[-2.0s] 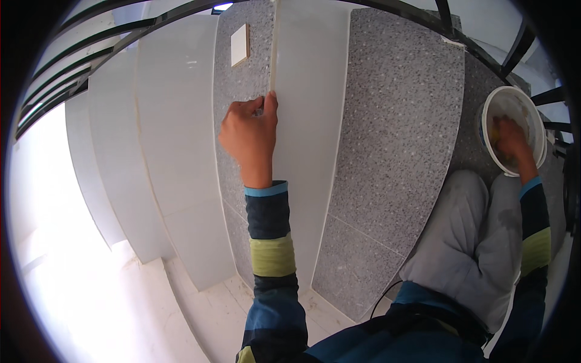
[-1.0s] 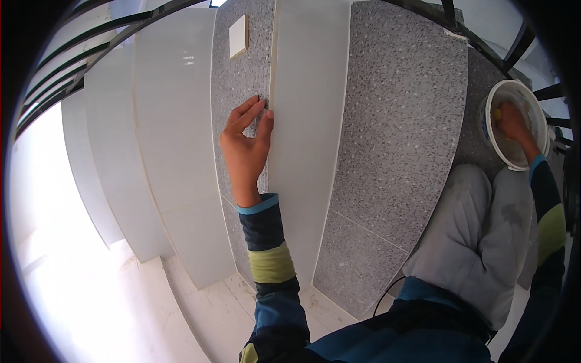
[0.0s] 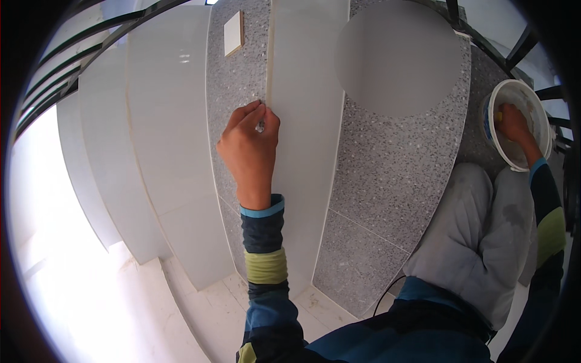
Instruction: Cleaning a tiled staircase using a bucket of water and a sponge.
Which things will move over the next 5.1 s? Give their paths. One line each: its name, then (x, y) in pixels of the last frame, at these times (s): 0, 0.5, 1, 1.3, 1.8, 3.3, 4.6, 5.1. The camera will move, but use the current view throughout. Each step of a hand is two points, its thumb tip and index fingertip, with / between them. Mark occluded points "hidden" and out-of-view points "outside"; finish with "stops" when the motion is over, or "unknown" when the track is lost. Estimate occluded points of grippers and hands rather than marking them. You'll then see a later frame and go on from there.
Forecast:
left hand: (266, 107)/(263, 105) (262, 108)/(261, 114) (265, 111)/(262, 114) (264, 113)/(263, 123) (245, 113)/(248, 118) (244, 111)/(247, 119) (253, 112)/(253, 115) (261, 110)/(259, 122)

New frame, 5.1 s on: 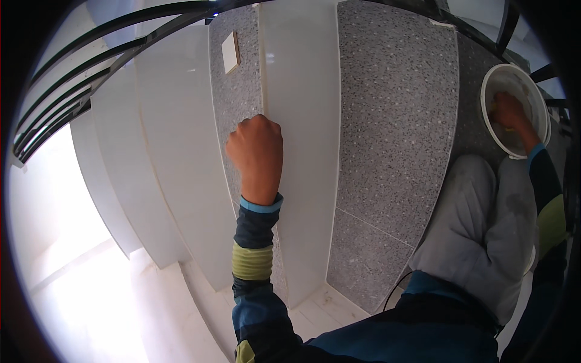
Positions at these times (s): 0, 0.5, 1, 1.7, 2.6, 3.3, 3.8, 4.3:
yellow sponge: (495, 108) (494, 108) (496, 108) (497, 101) (497, 98) (499, 101) (509, 103) (362, 66)
left hand: (263, 121)/(262, 132) (260, 121)/(260, 133) (265, 119)/(265, 130) (247, 133)/(248, 132) (270, 118)/(268, 129) (295, 165)/(277, 144) (241, 126)/(222, 117) (240, 125)/(224, 116)
right hand: (496, 115)/(498, 101) (496, 115)/(497, 100) (496, 115)/(499, 100) (498, 99)/(498, 94) (495, 97)/(497, 89) (502, 105)/(498, 92) (509, 100)/(511, 93) (363, 63)/(359, 36)

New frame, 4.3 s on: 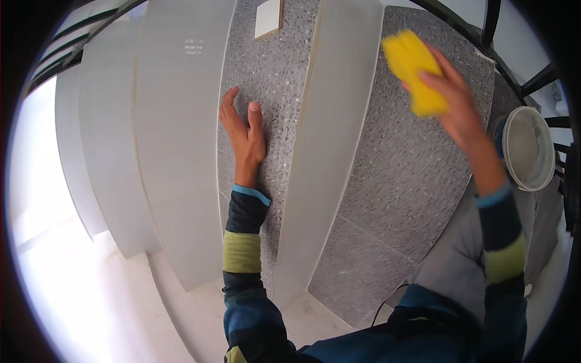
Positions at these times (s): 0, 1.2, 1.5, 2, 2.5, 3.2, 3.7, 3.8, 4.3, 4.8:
yellow sponge: (415, 73) (308, 107) (332, 58) (341, 192) (414, 26) (414, 87) (332, 269) (330, 258) (391, 147) (404, 99)
left hand: (257, 101)/(236, 88) (257, 102)/(240, 89) (256, 102)/(238, 89) (257, 101)/(239, 89) (254, 96)/(236, 84) (258, 96)/(239, 84) (257, 92)/(235, 83) (258, 93)/(236, 83) (258, 92)/(232, 84) (384, 291)/(386, 285)
right hand: (423, 70)/(417, 43) (331, 84)/(326, 49) (344, 68)/(336, 31) (353, 217)/(335, 203) (416, 60)/(406, 49) (435, 89)/(425, 80) (340, 275)/(334, 273) (338, 262)/(332, 259) (406, 155)/(388, 136) (404, 106)/(409, 79)

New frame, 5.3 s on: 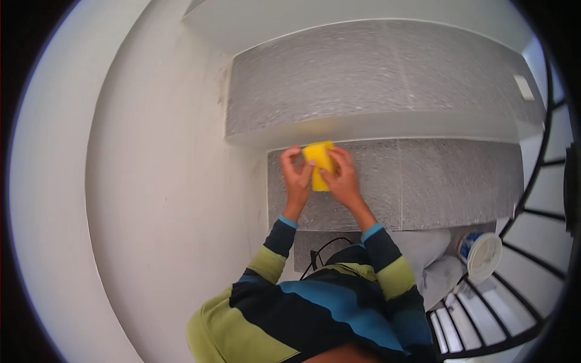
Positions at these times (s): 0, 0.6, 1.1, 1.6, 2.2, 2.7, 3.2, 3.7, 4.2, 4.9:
yellow sponge: (320, 164) (263, 139) (356, 157) (252, 27) outside (505, 92) (487, 82) hidden (500, 146) (484, 255)
left hand: (317, 158)/(308, 148) (266, 139)/(257, 144) (355, 164)/(339, 141) (249, 22)/(225, 36) outside (500, 88)/(500, 60) (377, 52)/(368, 28) (351, 61)/(333, 30) (351, 50)/(336, 25) (348, 49)/(336, 27)
right hand: (330, 163)/(334, 149) (372, 190)/(370, 175) (417, 205)/(416, 194) (439, 224)/(440, 216) (444, 229)/(443, 223) (471, 216)/(473, 207) (497, 85)/(505, 68) unknown

